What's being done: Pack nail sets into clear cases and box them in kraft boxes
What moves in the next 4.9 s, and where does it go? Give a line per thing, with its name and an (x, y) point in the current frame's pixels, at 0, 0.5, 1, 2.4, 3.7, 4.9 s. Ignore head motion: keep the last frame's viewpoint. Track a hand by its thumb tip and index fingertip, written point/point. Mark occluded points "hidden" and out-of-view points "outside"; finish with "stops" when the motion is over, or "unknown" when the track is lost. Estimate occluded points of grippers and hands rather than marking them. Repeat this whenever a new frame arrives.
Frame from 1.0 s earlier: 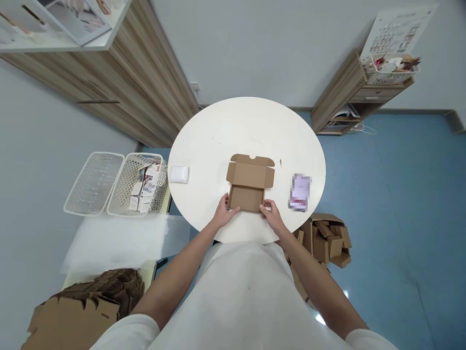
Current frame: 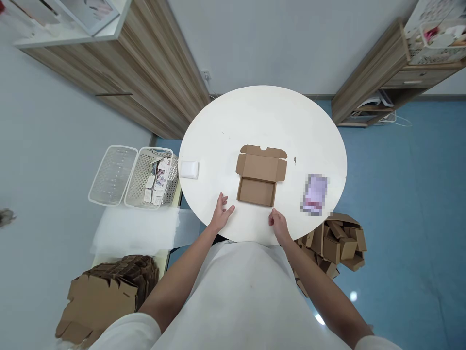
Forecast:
kraft cardboard box: (259, 179) (259, 179) (259, 179) (259, 179) (255, 191) (255, 196)
white foam-wrapped packet: (189, 169) (189, 169) (190, 168) (257, 194) (254, 204) (254, 204)
left hand: (232, 206)/(221, 193) (185, 186)/(181, 183) (186, 174)/(183, 168) unknown
right hand: (274, 210)/(272, 221) (206, 199)/(208, 198) (193, 173)/(201, 172) (261, 208)/(261, 197) (284, 184)/(273, 184) (279, 199)/(272, 187)

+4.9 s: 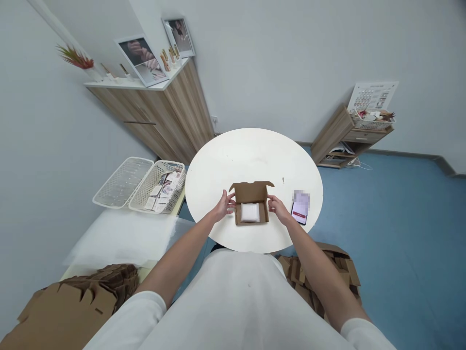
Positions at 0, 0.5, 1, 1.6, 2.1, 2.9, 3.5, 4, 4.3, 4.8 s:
kraft cardboard box: (251, 204) (252, 211) (250, 219) (248, 216) (248, 214) (243, 216) (244, 216) (245, 219) (250, 223) (252, 231)
left hand: (225, 190)/(238, 194) (224, 197)/(235, 201) (239, 221)/(238, 212) (231, 227)/(227, 210) (224, 221)/(226, 206) (219, 212)/(222, 201) (216, 205)/(220, 203) (220, 219)/(222, 208) (223, 234)/(224, 216) (233, 235)/(228, 212)
right hand: (271, 205)/(265, 197) (278, 200)/(266, 204) (263, 222)/(264, 213) (254, 232)/(258, 218) (249, 228)/(256, 214) (251, 217)/(251, 212) (253, 215)/(255, 211) (250, 226)/(254, 218) (247, 241)/(255, 229) (252, 233)/(256, 229)

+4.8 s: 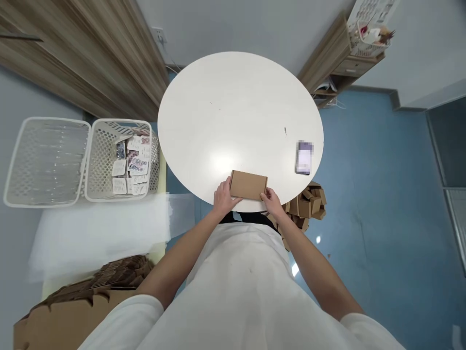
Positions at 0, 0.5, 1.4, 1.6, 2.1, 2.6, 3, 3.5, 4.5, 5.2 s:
kraft cardboard box: (248, 186) (245, 189) (321, 218) (335, 210) stops
left hand: (243, 198)/(232, 176) (251, 196)/(242, 184) (370, 227)/(362, 215) (373, 232)/(367, 215) (316, 207)/(307, 198) (272, 210)/(263, 204) (241, 204)/(235, 197) (213, 224)/(207, 217) (136, 259)/(131, 246) (63, 195)/(67, 190)
right hand: (263, 193)/(263, 187) (272, 196)/(274, 185) (382, 248)/(384, 247) (375, 249)/(376, 251) (333, 210)/(335, 201) (297, 170)/(300, 159) (284, 168)/(289, 158) (229, 195)/(223, 184) (173, 233)/(164, 219) (84, 171)/(80, 161)

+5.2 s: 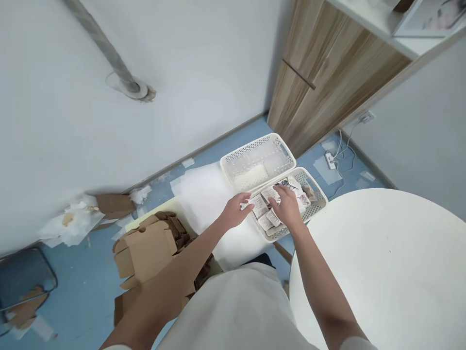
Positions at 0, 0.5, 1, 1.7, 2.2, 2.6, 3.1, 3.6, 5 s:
clear plastic case: hidden hidden (265, 170) (252, 235) (289, 345) outside outside outside outside
left hand: (253, 206)/(252, 197) (266, 172)/(269, 163) (260, 176)/(265, 163) (244, 242)/(244, 229) outside/(279, 335) outside outside outside outside
right hand: (271, 198)/(273, 187) (268, 179)/(270, 176) (265, 178)/(265, 176) (263, 244)/(272, 215) outside/(319, 337) outside outside outside outside

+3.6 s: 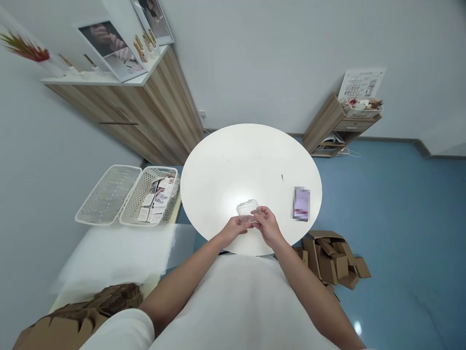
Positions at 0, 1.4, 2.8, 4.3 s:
clear plastic case: (248, 213) (238, 220) (241, 224) (249, 224)
left hand: (251, 220)/(255, 217) (232, 234)/(237, 206) (235, 238)/(240, 212) (242, 238)/(242, 228)
right hand: (256, 213)/(259, 209) (244, 229)/(252, 208) (244, 241)/(249, 225) (254, 239)/(259, 229)

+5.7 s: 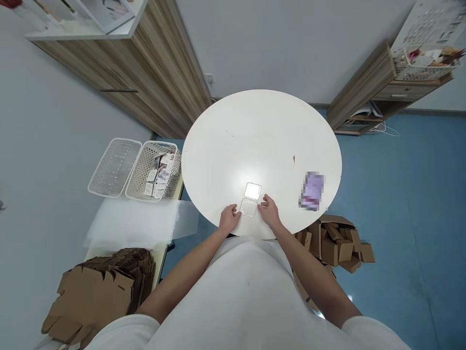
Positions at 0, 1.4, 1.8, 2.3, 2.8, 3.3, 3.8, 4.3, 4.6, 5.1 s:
card of purple press-on nails: hidden hidden hidden (161, 177) (162, 179) (170, 181) (232, 204) (244, 215) (247, 215) (239, 212)
left hand: (239, 213)/(237, 206) (112, 180)/(110, 181) (128, 163)/(124, 164) (161, 184)/(161, 179) (159, 181)/(158, 179) (166, 190)/(165, 190) (223, 208)/(224, 208) (237, 207)/(238, 203) (237, 211)/(241, 210) (231, 213)/(231, 214)
right hand: (259, 206)/(264, 194) (145, 194)/(156, 181) (154, 184)/(163, 174) (165, 183)/(167, 177) (164, 183)/(163, 175) (171, 185)/(179, 170) (240, 206)/(242, 199) (252, 220)/(251, 204) (256, 215)/(254, 201) (247, 210)/(248, 200)

